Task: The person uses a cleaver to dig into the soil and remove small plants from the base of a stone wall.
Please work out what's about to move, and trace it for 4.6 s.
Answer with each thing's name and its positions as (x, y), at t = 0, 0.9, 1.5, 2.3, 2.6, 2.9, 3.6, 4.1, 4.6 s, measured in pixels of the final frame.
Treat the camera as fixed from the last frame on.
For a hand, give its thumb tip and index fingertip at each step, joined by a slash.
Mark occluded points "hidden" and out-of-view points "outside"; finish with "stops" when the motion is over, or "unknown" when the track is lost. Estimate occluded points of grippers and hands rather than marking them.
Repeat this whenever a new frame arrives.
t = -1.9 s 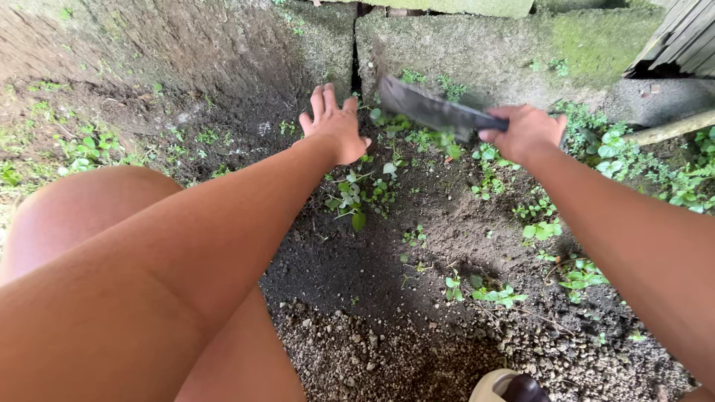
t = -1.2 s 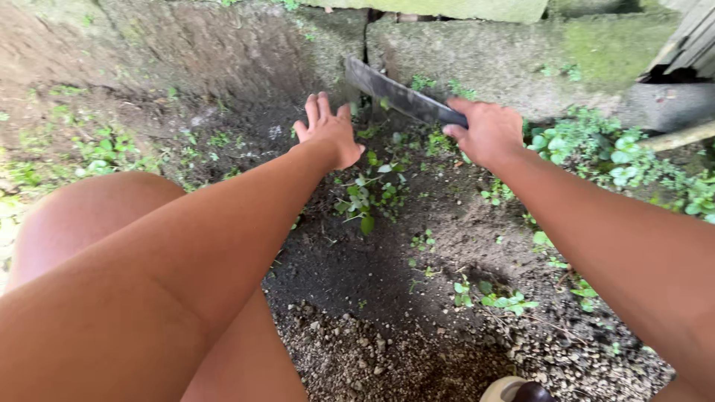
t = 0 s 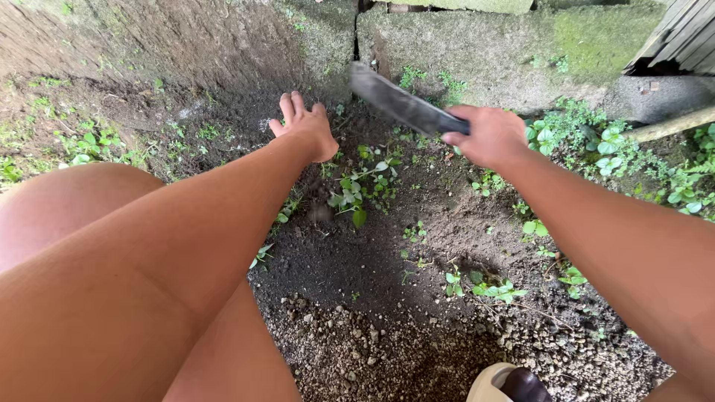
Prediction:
steel cleaver with black handle: (402, 105) (415, 151) (403, 132) (401, 142) (407, 199) (423, 176) (386, 179) (358, 179) (332, 188)
clump of small leafy weeds: (360, 191) (360, 191) (360, 191) (360, 191) (354, 225) (335, 253) stops
left hand: (319, 148)/(313, 107) (329, 153)/(326, 119) (316, 157)/(309, 131) (322, 154)/(317, 112) (330, 156)/(328, 116) (333, 155)/(330, 114) (310, 158)/(309, 109) (289, 149)/(281, 101) (255, 160)/(248, 102)
right hand: (441, 142)/(443, 129) (454, 178)/(459, 172) (435, 174)/(436, 168) (444, 179)/(446, 167) (462, 219)/(463, 205) (466, 206)/(471, 193) (442, 213)/(443, 199) (424, 201)/(419, 190) (389, 202)/(384, 183)

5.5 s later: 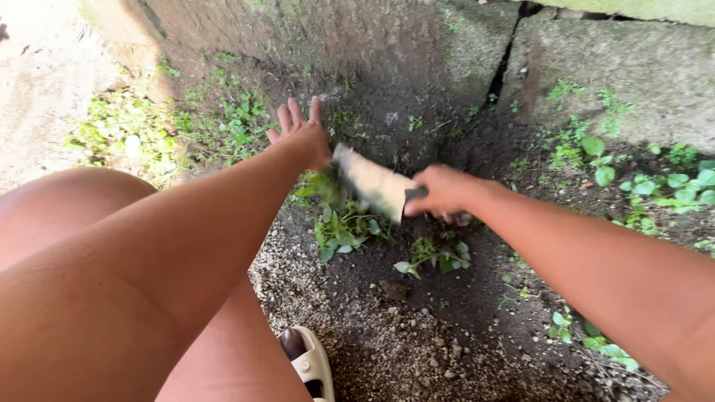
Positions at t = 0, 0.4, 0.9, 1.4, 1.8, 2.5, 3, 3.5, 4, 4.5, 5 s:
steel cleaver with black handle: (375, 184) (369, 144) (473, 141) (622, 162) outside outside outside outside outside outside outside
left hand: (314, 160)/(311, 96) (304, 155)/(306, 94) (423, 133)/(442, 68) (520, 162)/(563, 89) (581, 181)/(619, 101) (690, 204)/(701, 133) (709, 226)/outside outside (699, 209)/outside (685, 215)/(709, 136) (685, 220)/(709, 142)
right hand: (404, 202)/(410, 192) (396, 174)/(405, 166) (515, 171)/(529, 148) (700, 221)/outside outside outside outside outside outside outside outside

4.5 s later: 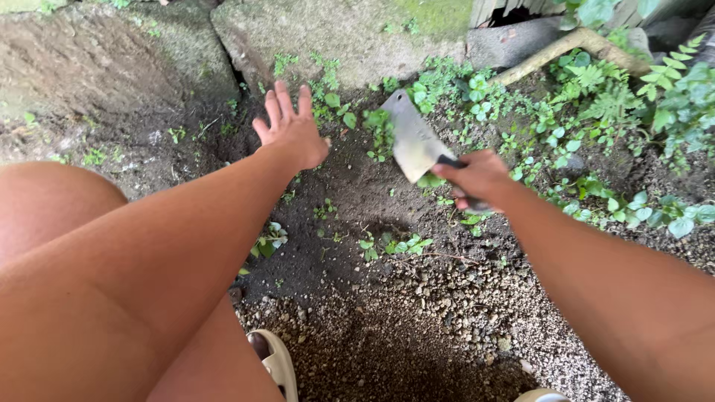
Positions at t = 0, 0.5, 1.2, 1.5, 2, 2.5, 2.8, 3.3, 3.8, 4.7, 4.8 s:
steel cleaver with black handle: (414, 138) (405, 128) (342, 172) (335, 123) (353, 101) (359, 82) (390, 105) (374, 100) (338, 98) (340, 120) (340, 135)
left hand: (324, 144)/(299, 84) (326, 147)/(302, 88) (321, 146)/(297, 86) (319, 145)/(293, 86) (319, 140)/(289, 82) (315, 137)/(284, 78) (321, 137)/(290, 77) (316, 141)/(287, 84) (304, 146)/(275, 86) stops
right hand: (434, 175)/(442, 180) (432, 174)/(442, 179) (374, 184)/(386, 179) (383, 163)/(390, 156) (408, 135)/(401, 117) (423, 127)/(420, 98) (444, 133)/(444, 109) (432, 134)/(434, 110) (397, 114)/(392, 94) (400, 141)/(398, 112) (402, 145)/(391, 127)

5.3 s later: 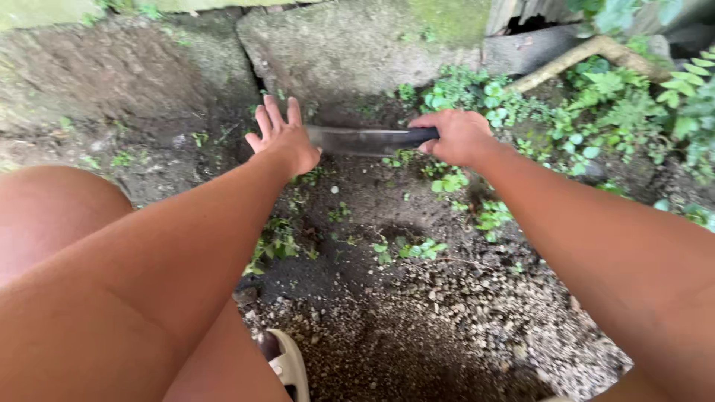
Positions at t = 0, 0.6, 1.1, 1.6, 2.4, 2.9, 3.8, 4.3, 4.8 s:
steel cleaver with black handle: (357, 141) (357, 111) (365, 136) (464, 156) (467, 142) (454, 152) (481, 134) (474, 114) (450, 118)
left hand: (316, 153)/(288, 98) (313, 146)/(284, 86) (333, 145)/(304, 87) (411, 146)/(396, 88) (392, 155)/(387, 95) (383, 156)/(380, 96) (412, 156)/(405, 93) (408, 158)/(400, 95) (404, 155)/(391, 94)
right hand: (421, 149)/(411, 128) (408, 140)/(403, 124) (425, 163)/(415, 140) (516, 225)/(511, 202) (481, 213)/(488, 197) (476, 211)/(488, 202) (500, 208)/(505, 185) (493, 187)/(499, 172) (472, 189)/(473, 169)

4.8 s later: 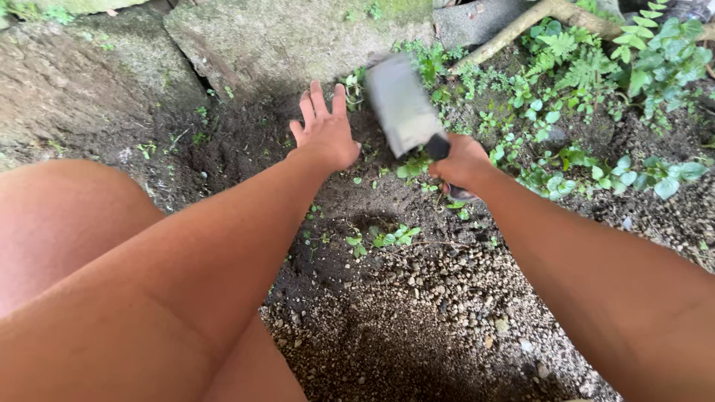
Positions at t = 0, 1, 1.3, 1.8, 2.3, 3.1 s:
steel cleaver with black handle: (402, 106) (409, 193) (454, 168) (403, 237) (452, 171) (446, 175)
left hand: (356, 150)/(336, 85) (364, 150)/(353, 83) (370, 153)/(356, 87) (379, 157)/(366, 91) (377, 164)/(367, 99) (374, 165)/(364, 100)
right hand: (432, 179)/(432, 158) (484, 243)/(466, 215) (498, 233)/(501, 207) (488, 243)/(467, 232) (507, 237)/(503, 216) (499, 249)/(494, 224)

